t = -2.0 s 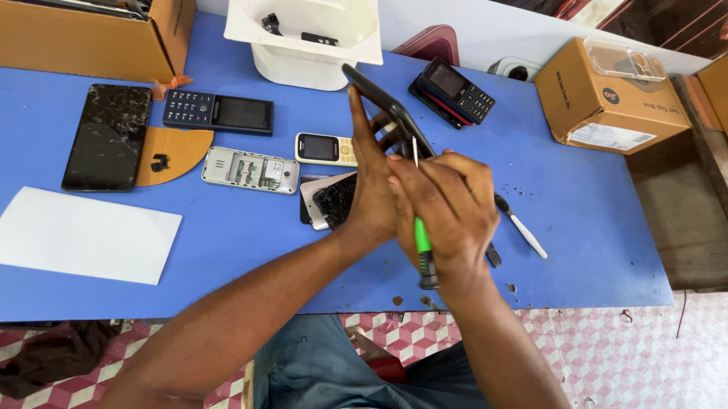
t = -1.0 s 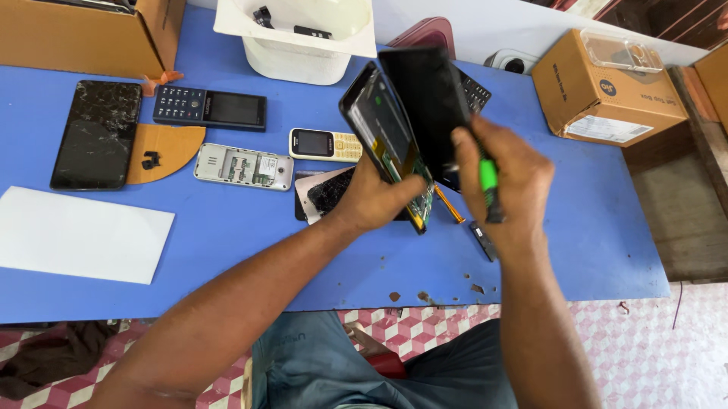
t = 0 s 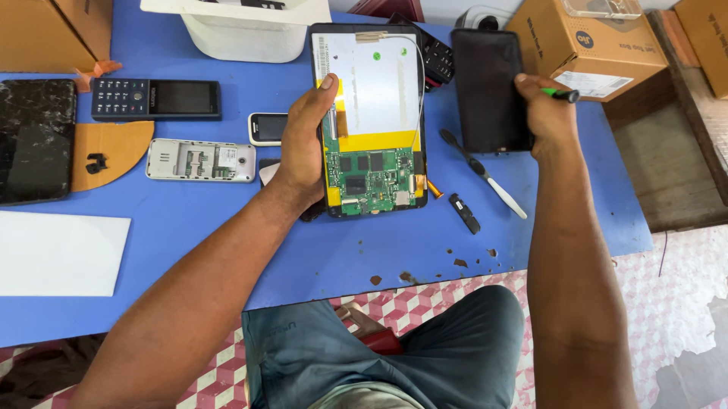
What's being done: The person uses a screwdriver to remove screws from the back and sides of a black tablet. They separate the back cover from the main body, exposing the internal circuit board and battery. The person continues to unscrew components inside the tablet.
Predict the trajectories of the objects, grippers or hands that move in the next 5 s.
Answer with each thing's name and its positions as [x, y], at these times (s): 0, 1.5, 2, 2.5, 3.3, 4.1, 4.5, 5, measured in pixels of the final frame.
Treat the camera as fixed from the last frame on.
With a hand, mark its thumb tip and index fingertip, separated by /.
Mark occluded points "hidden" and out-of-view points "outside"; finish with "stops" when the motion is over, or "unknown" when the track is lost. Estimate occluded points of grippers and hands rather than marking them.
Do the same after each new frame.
black tablet body with green circuit board: [370, 119] [380, 247] [376, 238] stops
black tablet back cover: [491, 91] [462, 148] stops
green and black screwdriver: [554, 93] [459, 224] [474, 212] [517, 244] [500, 213] [487, 237] stops
stack of cracked phone screens: [273, 177] [328, 141] [320, 161] stops
cream keypad phone: [271, 128] [277, 112] [279, 120] hidden hidden hidden hidden hidden
left hand: [330, 78]/[370, 88] [334, 186]/[327, 154] [353, 261]/[372, 187] [350, 204]/[342, 199] [348, 217]/[345, 201] [349, 215]/[341, 207] stops
right hand: [520, 81]/[516, 82] [423, 222]/[414, 210] [449, 192]/[447, 177] [482, 219]/[483, 217] [476, 225]/[550, 194] [470, 242]/[528, 225] [473, 244]/[534, 226] [471, 245]/[532, 231]

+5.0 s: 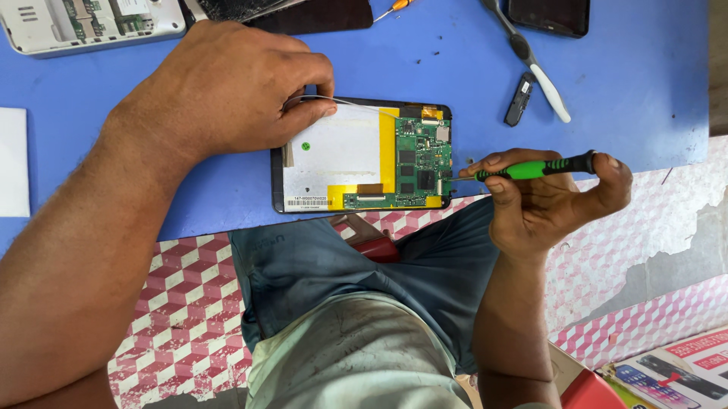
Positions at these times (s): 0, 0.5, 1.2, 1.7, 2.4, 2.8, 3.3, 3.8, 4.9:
black tablet body with green circuit board: [362, 156] [361, 156] [355, 152] [341, 146] stops
green and black screwdriver: [526, 169] [521, 173] [505, 185] [496, 163] [487, 168] [496, 195] [498, 177] [509, 173] [512, 175]
left hand: [326, 113]/[314, 96] [325, 114]/[313, 97] [322, 111]/[317, 87] [406, 206]/[437, 133] [403, 207]/[430, 143] [420, 182]/[425, 174] [424, 173]/[427, 173] [427, 178]/[427, 173] [426, 183]/[427, 173]
right hand: [496, 171]/[595, 168] [492, 174]/[587, 168] [496, 182]/[575, 184] [489, 170]/[572, 156] [497, 168]/[561, 151] [506, 204]/[572, 192] [488, 196]/[569, 173] [501, 168]/[585, 171] [498, 169]/[587, 171]

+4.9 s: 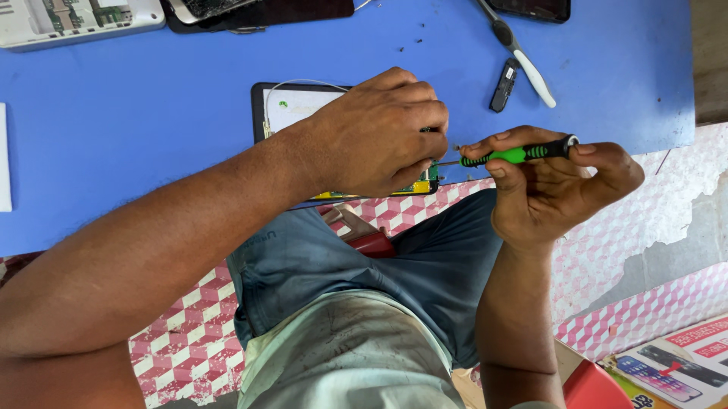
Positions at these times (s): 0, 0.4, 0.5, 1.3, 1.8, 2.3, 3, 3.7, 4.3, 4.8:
green and black screwdriver: [508, 156] [507, 148] [494, 152] [593, 137] [536, 118] [528, 77] [503, 88] [488, 94] [496, 88] [496, 93]
left hand: [426, 170]/[427, 161] [430, 163]/[429, 154] [431, 163]/[429, 155] [435, 97]/[424, 84] [386, 37]/[374, 27] [379, 30]/[378, 24] [391, 37]/[359, 20] outside [402, 54]/[405, 34] [390, 16]/outside
right hand: [495, 152]/[579, 147] [502, 149]/[576, 144] [497, 149]/[569, 144] [574, 133]/[678, 143] [538, 120]/[611, 102] [520, 80]/[610, 69] [476, 98]/[569, 73] [471, 99]/[549, 71] [493, 83]/[557, 56] [501, 87]/[559, 71]

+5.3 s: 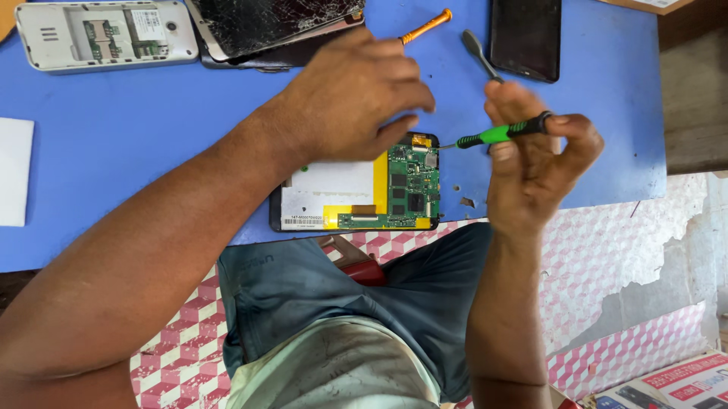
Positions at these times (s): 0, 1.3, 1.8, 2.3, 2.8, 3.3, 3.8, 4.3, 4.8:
green and black screwdriver: [495, 135] [502, 136] [487, 141] [490, 138] [491, 142] [498, 134] [514, 104] [531, 114] [507, 169]
stack of cracked phone screens: [276, 27] [230, 19] [253, 9] outside outside hidden hidden hidden hidden
left hand: [406, 118]/[416, 106] [362, 44]/[386, 22] unknown
right hand: [496, 127]/[553, 117] [490, 144]/[554, 132] [464, 143]/[537, 138] [472, 137]/[541, 129] [476, 141]/[546, 127] [477, 137]/[553, 127] [487, 106]/[593, 106] [505, 112]/[615, 109] [492, 172]/[575, 166]

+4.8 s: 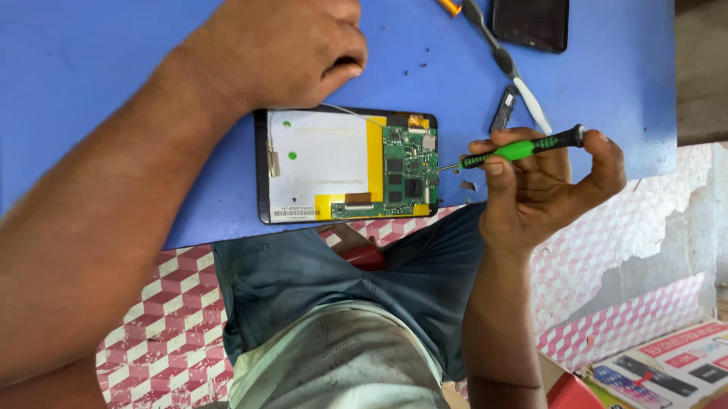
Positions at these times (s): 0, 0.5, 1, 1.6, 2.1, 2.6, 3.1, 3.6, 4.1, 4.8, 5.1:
green and black screwdriver: [515, 150] [510, 182] [487, 182] [483, 105] [525, 217] [533, 212] [521, 219] [516, 233] [513, 227] [521, 138] [513, 135]
left hand: [356, 75]/[351, 65] [351, 68]/[349, 55] [353, 61]/[352, 49] [351, 64]/[351, 46] [368, 88]/[348, 66] [367, 88]/[345, 67] [364, 87]/[345, 66] [362, 87]/[344, 64] [362, 111]/[347, 80] [361, 167]/[367, 124] [361, 166]/[367, 124]
right hand: [498, 152]/[591, 147] [492, 180]/[581, 177] [469, 174]/[564, 169] [466, 106]/[564, 102] [506, 206]/[592, 219] [518, 200]/[607, 221] [505, 206]/[585, 233] [504, 223]/[574, 250] [511, 222]/[564, 222] [509, 130]/[588, 137] [503, 127]/[584, 132]

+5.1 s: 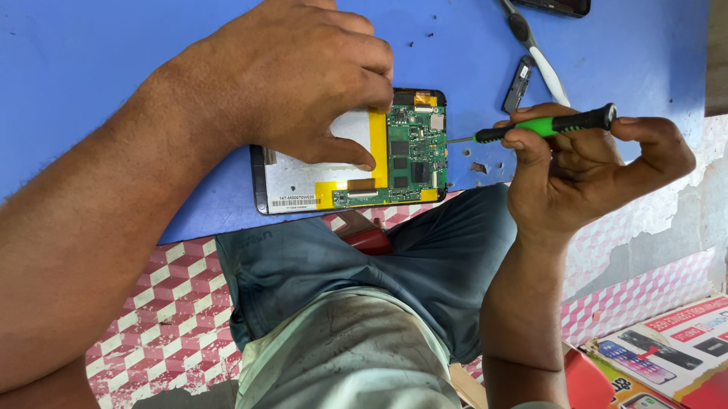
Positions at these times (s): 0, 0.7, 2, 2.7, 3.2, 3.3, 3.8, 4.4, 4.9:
black tablet body with green circuit board: [349, 151] [351, 151] [347, 149] [348, 150] [347, 152] [349, 151] [336, 142] stops
green and black screwdriver: [535, 127] [538, 133] [511, 124] [506, 144] [519, 139] [507, 137] [503, 118] [508, 132] [540, 125]
left hand: [360, 162]/[367, 113] [361, 164]/[368, 115] [366, 175]/[387, 109] [364, 176]/[387, 108] [369, 177]/[389, 104] [381, 169]/[399, 102] [393, 89]/[407, 92] [400, 33]/[406, 20] [408, 102]/[420, 92]
right hand: [523, 117]/[620, 126] [524, 122]/[613, 141] [498, 135]/[585, 112] [508, 132]/[599, 126] [507, 140]/[597, 133] [509, 132]/[601, 128] [513, 126]/[589, 107] [508, 131]/[597, 114] [513, 122]/[618, 126]

